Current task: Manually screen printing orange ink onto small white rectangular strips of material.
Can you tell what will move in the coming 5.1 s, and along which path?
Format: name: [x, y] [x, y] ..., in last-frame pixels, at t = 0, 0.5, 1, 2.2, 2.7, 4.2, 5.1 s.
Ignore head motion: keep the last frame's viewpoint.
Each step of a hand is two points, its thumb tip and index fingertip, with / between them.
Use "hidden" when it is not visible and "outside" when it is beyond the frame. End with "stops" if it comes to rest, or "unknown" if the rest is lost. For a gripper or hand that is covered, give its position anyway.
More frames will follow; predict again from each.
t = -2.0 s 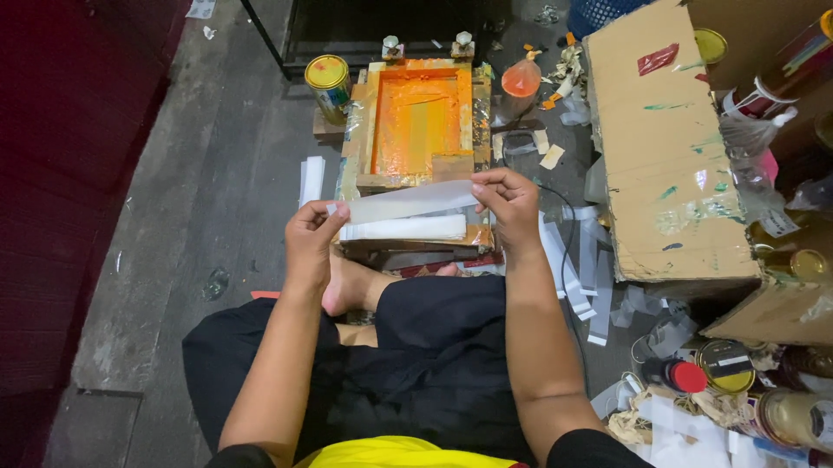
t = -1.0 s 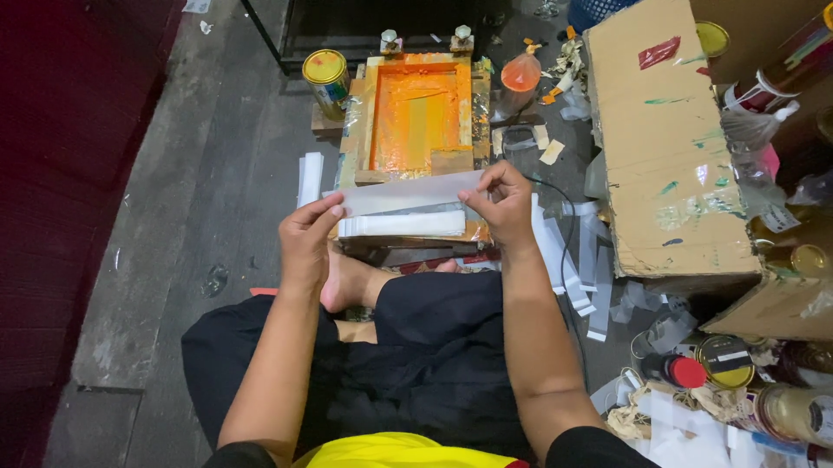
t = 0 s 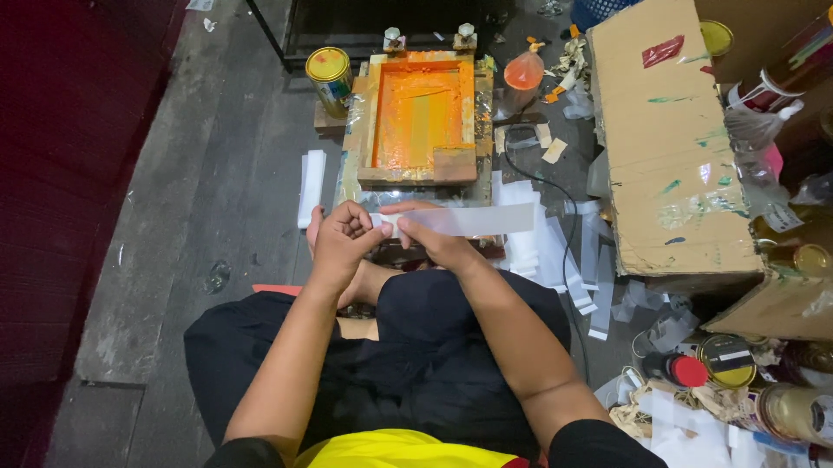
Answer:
translucent white strip: [453, 221] [382, 208] [359, 199] [366, 217] [378, 244] [362, 321] [388, 192]
left hand: [389, 228]/[367, 225] [323, 204]/[294, 200] [298, 201]/[274, 192] [316, 219]/[333, 210] [321, 255]/[318, 239] [291, 325]/[283, 306] [360, 253]/[369, 226]
right hand: [402, 220]/[385, 208] [423, 201]/[406, 191] [435, 191]/[421, 178] [433, 197]/[424, 185] [448, 234]/[442, 216] [441, 332]/[450, 296] [417, 133]/[420, 92]

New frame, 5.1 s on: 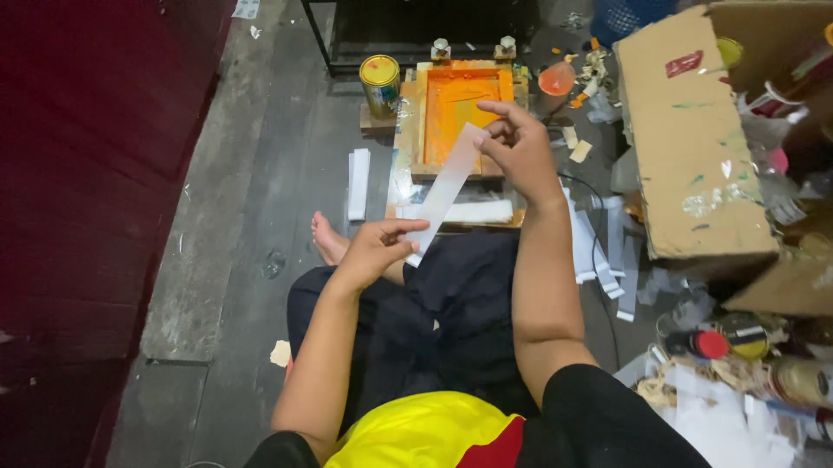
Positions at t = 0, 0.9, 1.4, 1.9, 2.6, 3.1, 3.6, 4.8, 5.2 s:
translucent white strip: [445, 192] [422, 185] [417, 194] [438, 172] [447, 161] [441, 162] stops
wooden printing screen with orange ink: [462, 114] [462, 114] [446, 116] [447, 91] [446, 88] [446, 89] [447, 92] [447, 97] [445, 113]
left hand: [415, 248]/[423, 224] [412, 222]/[418, 200] [409, 228]/[414, 208] [431, 206]/[437, 183] [458, 212]/[447, 190] [455, 208]/[439, 187] [452, 209]/[433, 192] [440, 202]/[433, 180] [414, 220]/[387, 179]
right hand: [476, 141]/[481, 104] [456, 183]/[449, 148] [464, 171]/[452, 149] [462, 144]/[470, 111] [460, 131]/[480, 98] [459, 136]/[480, 103] [459, 141]/[481, 105] [459, 150]/[478, 112] [459, 176]/[470, 132]

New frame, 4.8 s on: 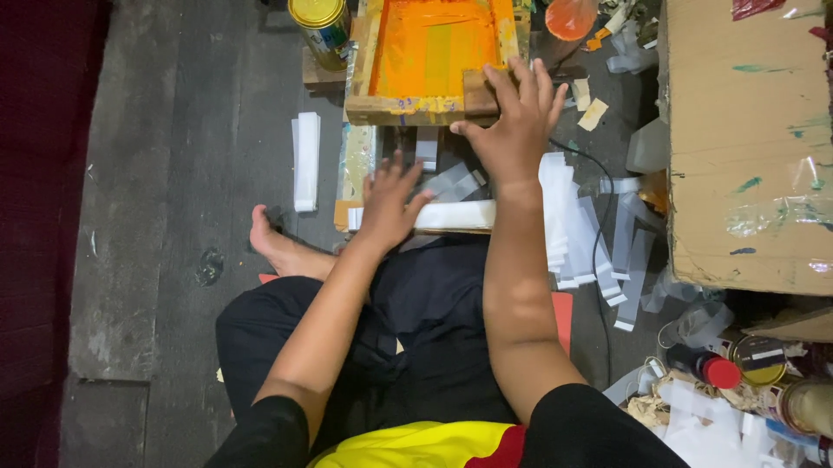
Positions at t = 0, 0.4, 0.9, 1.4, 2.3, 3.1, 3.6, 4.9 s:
wooden printing screen with orange ink: [436, 45] [435, 63] [440, 78] stops
wooden squeegee: [487, 91] [487, 91] [487, 91] [451, 171] [440, 94] [432, 88] [433, 116] [439, 90]
left hand: [430, 195]/[421, 161] [397, 215]/[360, 159] [390, 239]/[363, 162] [396, 228]/[361, 156] [377, 158]/[366, 161] [374, 161]/[360, 167] stops
right hand: [454, 127]/[482, 72] [455, 157]/[471, 95] [461, 167]/[460, 110] [468, 159]/[462, 124] [456, 114]/[437, 88] [449, 110]/[439, 77] [453, 123]/[442, 125] [449, 107]/[441, 71]

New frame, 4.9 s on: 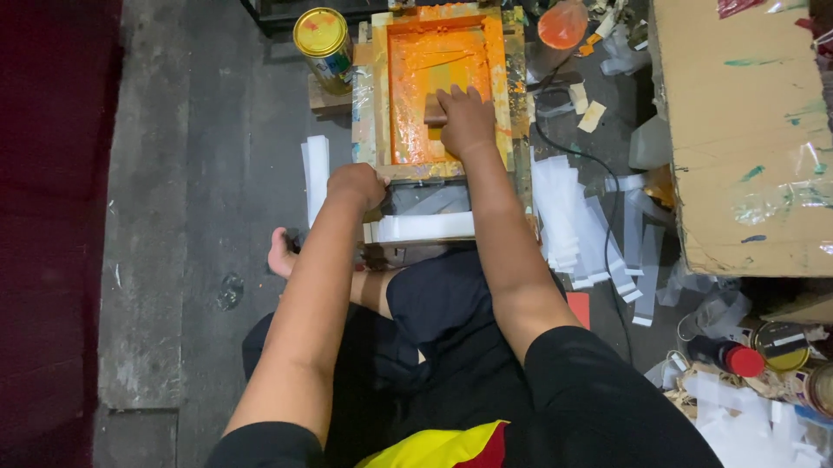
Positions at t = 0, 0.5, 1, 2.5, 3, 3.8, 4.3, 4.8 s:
wooden squeegee: [445, 110] [444, 133] [444, 114] [447, 105] [450, 144] [445, 149] [483, 138] [482, 136]
left hand: [379, 179]/[367, 187] [379, 180]/[367, 186] [381, 180]/[368, 187] [382, 182]/[365, 190] [383, 180]/[366, 190] [382, 176]/[368, 184] [383, 177]/[369, 169] [380, 174]/[364, 175]
right hand: [448, 125]/[439, 92] [452, 134]/[451, 137] [452, 129]/[439, 101] [465, 116]/[437, 104] [462, 158]/[440, 142] [450, 152]/[435, 149] [482, 156]/[474, 126] [469, 172]/[466, 117]

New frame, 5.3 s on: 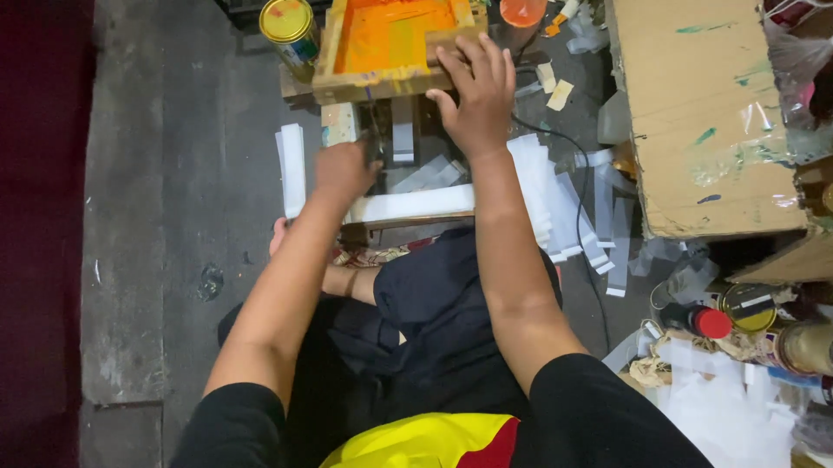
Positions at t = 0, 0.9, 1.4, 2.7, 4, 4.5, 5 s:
translucent white strip: [402, 130] [368, 171] [366, 216] [415, 311] [391, 263] [391, 232] [370, 232]
wooden printing screen with orange ink: [397, 34] [405, 55] [415, 65] stops
left hand: [374, 166]/[357, 156] [337, 211]/[344, 191] [310, 243]/[317, 230] [319, 297]/[317, 297] [299, 278]/[310, 267] [326, 245]/[303, 207] [407, 230]/[418, 205]
right hand: [431, 89]/[439, 49] [438, 137]/[430, 89] [418, 211]/[417, 162] [392, 322]/[388, 277] [469, 236]/[460, 220] [457, 216]/[463, 189] [436, 223]/[447, 202]

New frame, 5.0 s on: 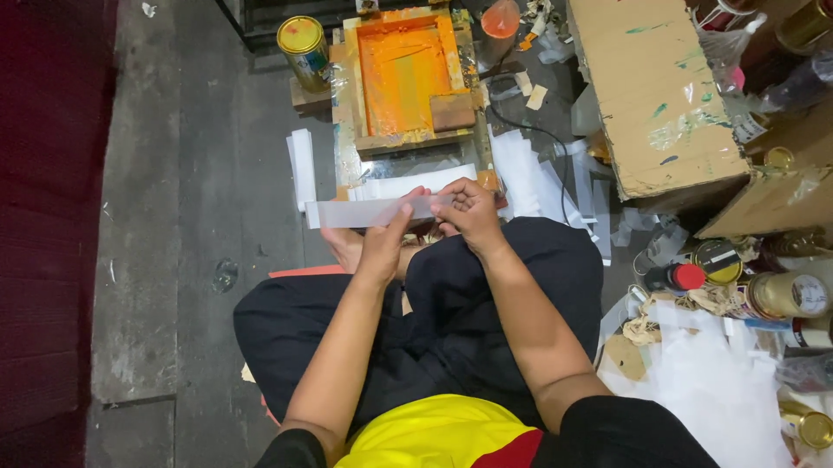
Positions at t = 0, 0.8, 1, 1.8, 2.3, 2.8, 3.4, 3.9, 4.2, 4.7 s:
translucent white strip: [377, 212] [404, 197] [409, 201] [397, 203] [391, 203] [393, 205] [381, 208] [356, 202] [319, 172] [306, 153]
left hand: [409, 204]/[417, 187] [343, 203]/[362, 197] [353, 205]/[364, 193] [344, 216]/[356, 204] [331, 216]/[345, 207] [336, 220]/[339, 211] [331, 227]/[324, 216] [321, 223]/[320, 212] [306, 216]/[293, 207] [308, 206]/[305, 197]
right hand: [432, 210]/[440, 192] [454, 190]/[454, 176] [437, 200]/[431, 191] [450, 186]/[445, 183] [451, 190]/[449, 175] [444, 194]/[449, 183] [434, 198]/[437, 188] [402, 192]/[401, 185] [344, 148]/[339, 136] [311, 114]/[303, 113]

